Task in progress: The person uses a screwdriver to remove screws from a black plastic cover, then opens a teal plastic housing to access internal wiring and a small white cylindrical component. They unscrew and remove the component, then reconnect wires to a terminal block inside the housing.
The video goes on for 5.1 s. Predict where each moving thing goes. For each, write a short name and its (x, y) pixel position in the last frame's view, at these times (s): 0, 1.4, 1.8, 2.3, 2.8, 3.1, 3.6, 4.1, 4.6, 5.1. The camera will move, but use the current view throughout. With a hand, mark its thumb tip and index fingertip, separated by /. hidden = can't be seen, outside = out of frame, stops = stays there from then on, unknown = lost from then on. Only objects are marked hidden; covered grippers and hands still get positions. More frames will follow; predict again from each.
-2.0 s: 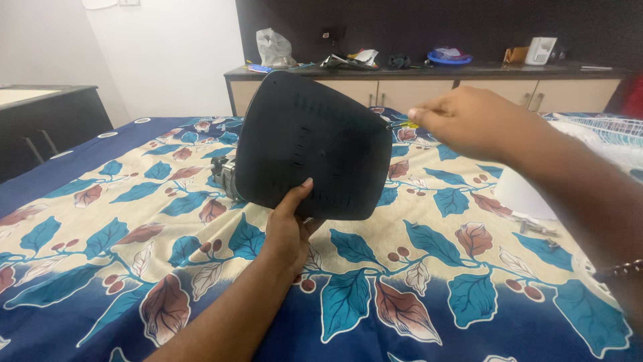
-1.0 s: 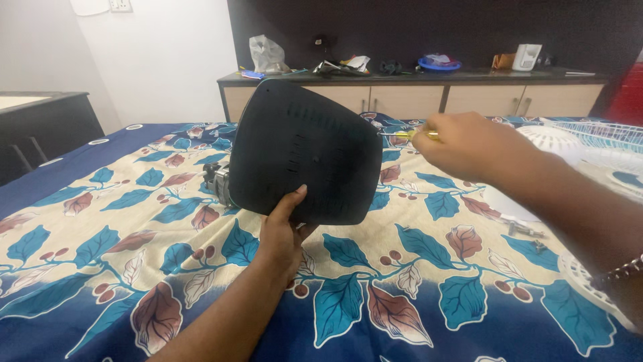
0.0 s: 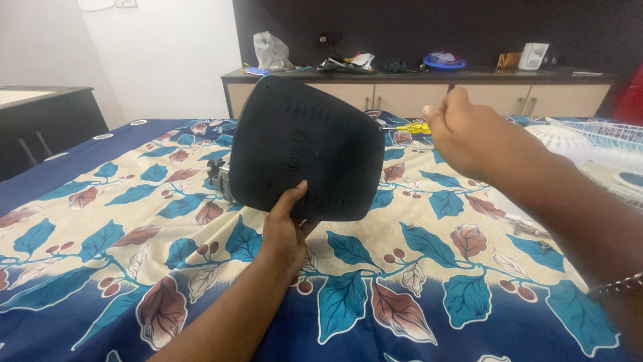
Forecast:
yellow-handled screwdriver: (415, 128) (421, 122) (415, 119) (413, 129) (414, 126) (413, 135) (402, 99) (391, 98) (373, 114) (390, 108)
right hand: (430, 112)/(451, 117) (405, 121)/(419, 122) (414, 125)/(423, 115) (411, 136)/(427, 137) (416, 138)/(411, 121) (408, 147)/(424, 134) (382, 139)/(400, 130) (382, 138)/(392, 126) (385, 140)/(379, 124) (377, 139)/(396, 132)

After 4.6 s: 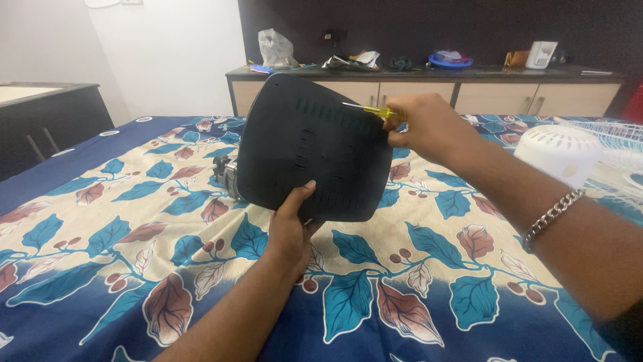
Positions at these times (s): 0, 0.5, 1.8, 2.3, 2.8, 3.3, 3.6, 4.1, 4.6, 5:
black vented plastic cover: (314, 150) (315, 150) (314, 147) (323, 155) (314, 158) (319, 169) (319, 170) (328, 185) (370, 259) (357, 289)
yellow-handled screwdriver: (380, 112) (397, 106) (424, 164) (435, 185) (412, 164) (391, 166) (395, 170) (409, 165) (467, 156) (442, 186)
left hand: (311, 185)/(306, 180) (311, 186)/(309, 184) (311, 184)/(306, 176) (316, 186)/(268, 177) (310, 192)/(234, 169) (277, 183)/(251, 160) (283, 185)/(251, 174) (298, 189)/(263, 159) (306, 284)/(333, 264) (259, 326)/(325, 301)
right hand: (391, 138)/(386, 122) (384, 137)/(403, 130) (421, 195)/(431, 194) (428, 214)/(439, 217) (393, 190)/(394, 190) (367, 188)/(385, 184) (366, 190)/(384, 175) (386, 187)/(391, 178) (446, 171)/(445, 170) (430, 220)/(434, 199)

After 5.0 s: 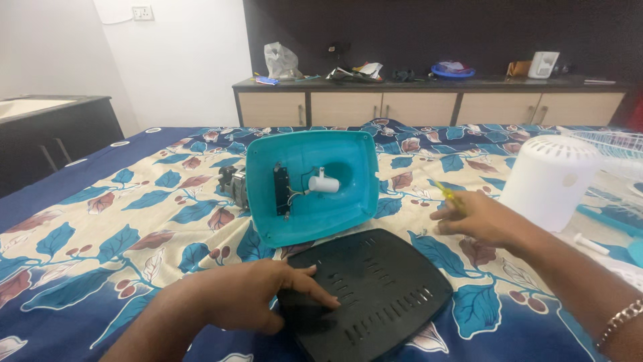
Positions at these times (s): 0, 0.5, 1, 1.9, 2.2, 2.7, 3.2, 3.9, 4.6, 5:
black vented plastic cover: (364, 294) (367, 290) (372, 291) (371, 290) (369, 289) (374, 291) stops
yellow-handled screwdriver: (448, 195) (425, 215) (422, 212) (435, 216) (434, 197) (400, 225) (442, 207) (422, 214) (427, 215) (436, 216)
left hand: (268, 328)/(332, 306) (295, 273)/(300, 255) (292, 270)/(279, 256) (292, 255)/(283, 245) (296, 245)/(287, 239) (333, 258)/(327, 254) (332, 250)/(322, 252) (325, 248)/(317, 243) (291, 271)/(278, 269) (296, 271)/(283, 261)
right hand: (436, 228)/(440, 207) (421, 233)/(426, 222) (438, 236)/(445, 228) (447, 244)/(458, 234) (435, 229)/(440, 229) (405, 254)/(414, 250) (437, 233)/(449, 233) (413, 245)/(417, 242) (417, 244)/(435, 246) (422, 246)/(448, 248)

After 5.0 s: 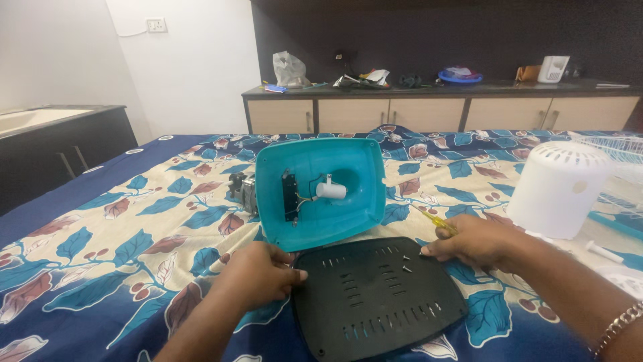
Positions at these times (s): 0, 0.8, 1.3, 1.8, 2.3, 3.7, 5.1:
black vented plastic cover: (379, 295) (373, 294) (329, 295) (196, 299) (88, 281) (70, 286) (70, 286)
teal plastic fan housing: (320, 193) (320, 193) (320, 193) (320, 193) (320, 193) (321, 196) (327, 173)
yellow-handled screwdriver: (438, 222) (438, 219) (419, 212) (381, 205) (351, 196) (404, 181) (337, 222)
left hand: (300, 278)/(287, 268) (301, 264)/(297, 271) (262, 254)/(263, 261) (121, 261)/(130, 275) outside/(0, 310) (277, 231)/(265, 198) (278, 203)/(283, 193)
right hand: (425, 252)/(451, 254) (422, 249)/(447, 240) (405, 217)/(408, 238) (363, 214)/(369, 230) (338, 212)/(340, 221) (381, 203)/(389, 199) (331, 231)/(330, 213)

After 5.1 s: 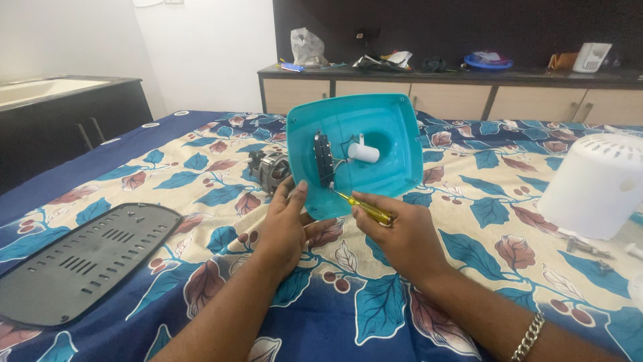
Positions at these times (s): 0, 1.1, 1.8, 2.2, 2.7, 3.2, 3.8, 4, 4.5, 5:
yellow-handled screwdriver: (364, 207) (367, 205) (364, 198) (353, 195) (346, 206) (344, 201) (340, 190) (342, 191) (345, 190) (349, 191)
right hand: (358, 215)/(356, 197) (359, 214)/(360, 194) (342, 201)/(360, 192) (340, 207)/(364, 186) (337, 214)/(342, 196) (337, 212)/(332, 188) (341, 208)/(333, 177) (341, 202)/(333, 184) (346, 202)/(341, 180) (349, 205)/(346, 181)

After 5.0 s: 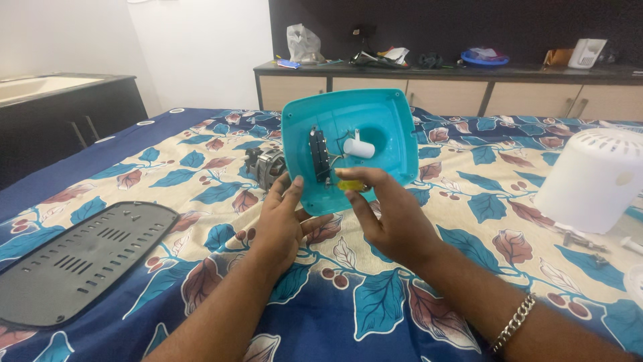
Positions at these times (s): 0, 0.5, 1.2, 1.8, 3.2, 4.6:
yellow-handled screwdriver: (348, 185) (339, 191) (346, 212) (347, 207) (383, 165) (342, 194)
left hand: (299, 178)/(301, 170) (285, 175)/(293, 169) (290, 175)/(297, 168) (292, 177)/(300, 170) (296, 178)/(300, 169) (297, 179)/(301, 172)
right hand: (348, 199)/(345, 175) (340, 208)/(337, 182) (342, 220)/(334, 209) (336, 217)/(335, 204) (362, 169)/(373, 157) (328, 195)/(333, 188)

